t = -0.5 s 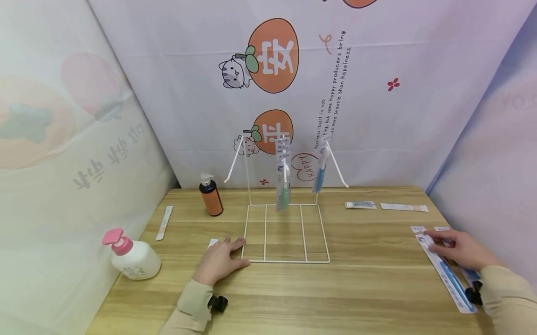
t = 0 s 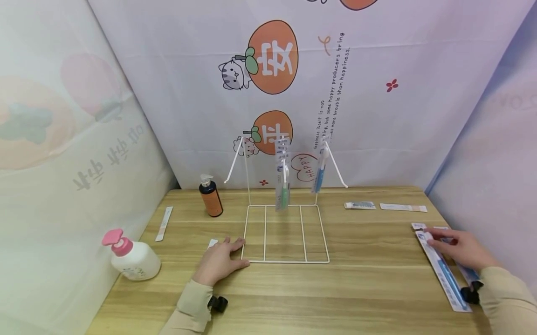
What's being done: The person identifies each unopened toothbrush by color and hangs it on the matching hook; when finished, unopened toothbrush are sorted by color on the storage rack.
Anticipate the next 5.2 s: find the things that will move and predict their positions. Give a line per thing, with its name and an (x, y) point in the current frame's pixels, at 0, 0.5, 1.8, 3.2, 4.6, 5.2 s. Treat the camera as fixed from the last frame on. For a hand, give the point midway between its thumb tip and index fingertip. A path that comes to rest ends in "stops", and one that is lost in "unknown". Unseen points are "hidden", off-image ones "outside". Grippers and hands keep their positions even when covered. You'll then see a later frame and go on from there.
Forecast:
packaged blue toothbrush: (441, 267) (440, 264) (369, 232) (329, 193) (323, 171) (323, 171)
right hand: (434, 237) (435, 233) (378, 213) (339, 181) (350, 166) (422, 189)

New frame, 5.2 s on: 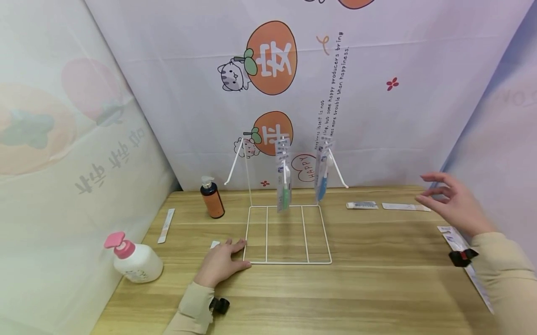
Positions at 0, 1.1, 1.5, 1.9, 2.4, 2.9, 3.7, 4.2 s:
packaged blue toothbrush: (472, 271) (472, 271) (472, 271) (474, 271) (473, 266) (430, 244) (361, 225) (345, 221)
right hand: (425, 188) (459, 239) (460, 238) (461, 241) (460, 230) (431, 215) (374, 206) (356, 205)

